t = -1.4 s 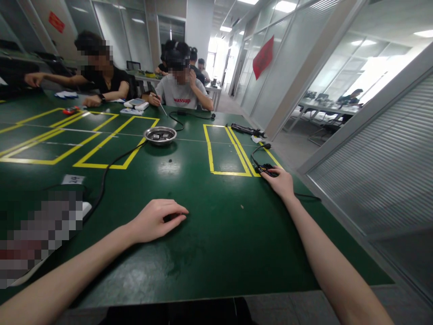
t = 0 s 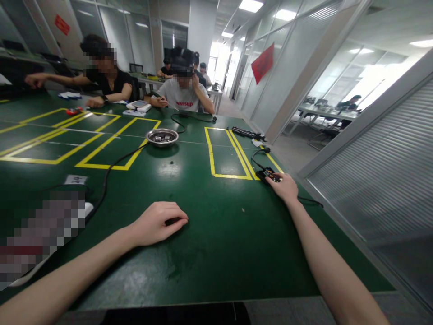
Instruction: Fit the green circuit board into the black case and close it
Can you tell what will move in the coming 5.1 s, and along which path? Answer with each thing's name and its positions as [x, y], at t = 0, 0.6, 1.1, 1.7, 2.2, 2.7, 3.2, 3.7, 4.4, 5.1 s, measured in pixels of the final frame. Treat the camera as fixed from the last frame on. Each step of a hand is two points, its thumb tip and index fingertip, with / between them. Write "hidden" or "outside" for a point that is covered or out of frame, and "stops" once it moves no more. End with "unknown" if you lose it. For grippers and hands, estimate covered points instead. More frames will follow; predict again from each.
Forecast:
green circuit board with power cord: [271, 174] [198, 223] [195, 223] [191, 215] [189, 212] [193, 225] [191, 223] [188, 223] [191, 219] [190, 215]
black case base: [265, 179] [191, 236] [190, 237] [190, 235] [194, 232] [192, 240] stops
black case lid: [269, 170] [197, 211] [192, 209] [189, 201] [188, 198] [191, 201] stops
left hand: [186, 220]/[188, 224] [188, 226]/[192, 214] [185, 226]/[186, 222] [181, 214]/[179, 214] [176, 210]/[178, 211] [179, 221]/[179, 221] [176, 222]/[177, 224] [173, 223]/[175, 224] [180, 217]/[180, 221] [178, 210]/[180, 209]
right hand: [266, 177]/[270, 175] [200, 231]/[195, 220] [197, 234]/[188, 213] [194, 226]/[188, 209] [189, 223]/[187, 203] [205, 222]/[209, 225] [199, 223]/[202, 223] [195, 224]/[198, 223] [205, 218]/[203, 220] [204, 219]/[201, 218]

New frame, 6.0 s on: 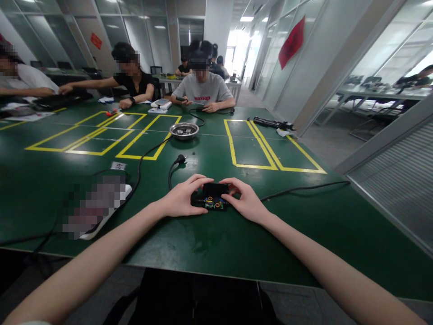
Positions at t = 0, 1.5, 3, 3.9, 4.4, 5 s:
black case base: [214, 208] [216, 204] [220, 203] [223, 204] [255, 164] [296, 165]
black case lid: [215, 190] [216, 199] [220, 195] [223, 199] [257, 161] [298, 163]
left hand: [206, 212]/[214, 182] [212, 207]/[209, 202] [218, 208]/[223, 188] [215, 210]/[207, 204] [204, 193]/[213, 181] [207, 201]/[212, 198]
right hand: [223, 195]/[218, 185] [218, 206]/[218, 200] [225, 188]/[220, 191] [223, 216]/[225, 205] [261, 156]/[263, 167] [288, 165]/[291, 164]

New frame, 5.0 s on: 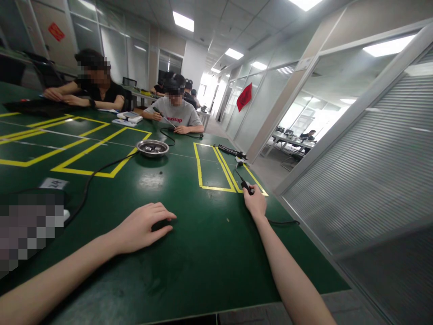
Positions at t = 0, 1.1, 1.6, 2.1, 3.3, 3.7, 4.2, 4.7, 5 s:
green circuit board with power cord: hidden [252, 192] [256, 192] [203, 217] [180, 221] [185, 221] [179, 233] [180, 227] [180, 226]
black case base: [249, 190] [252, 195] [252, 193] [197, 228] [183, 233] stops
black case lid: [250, 188] [258, 191] [259, 190] [197, 211] [181, 206] stops
left hand: [170, 226]/[176, 223] [169, 225]/[179, 213] [170, 226]/[177, 219] [173, 230]/[182, 215] [169, 220]/[169, 221] [170, 220]/[170, 221] [167, 230]/[170, 234] [166, 227]/[170, 227] [167, 232]/[171, 224]
right hand: [244, 189]/[246, 188] [263, 188]/[259, 188] [253, 193]/[257, 189] [200, 226]/[196, 215] [179, 228]/[177, 216] [195, 222]/[194, 222] [188, 234]/[191, 236] [194, 228]/[190, 229] [194, 227]/[190, 226]

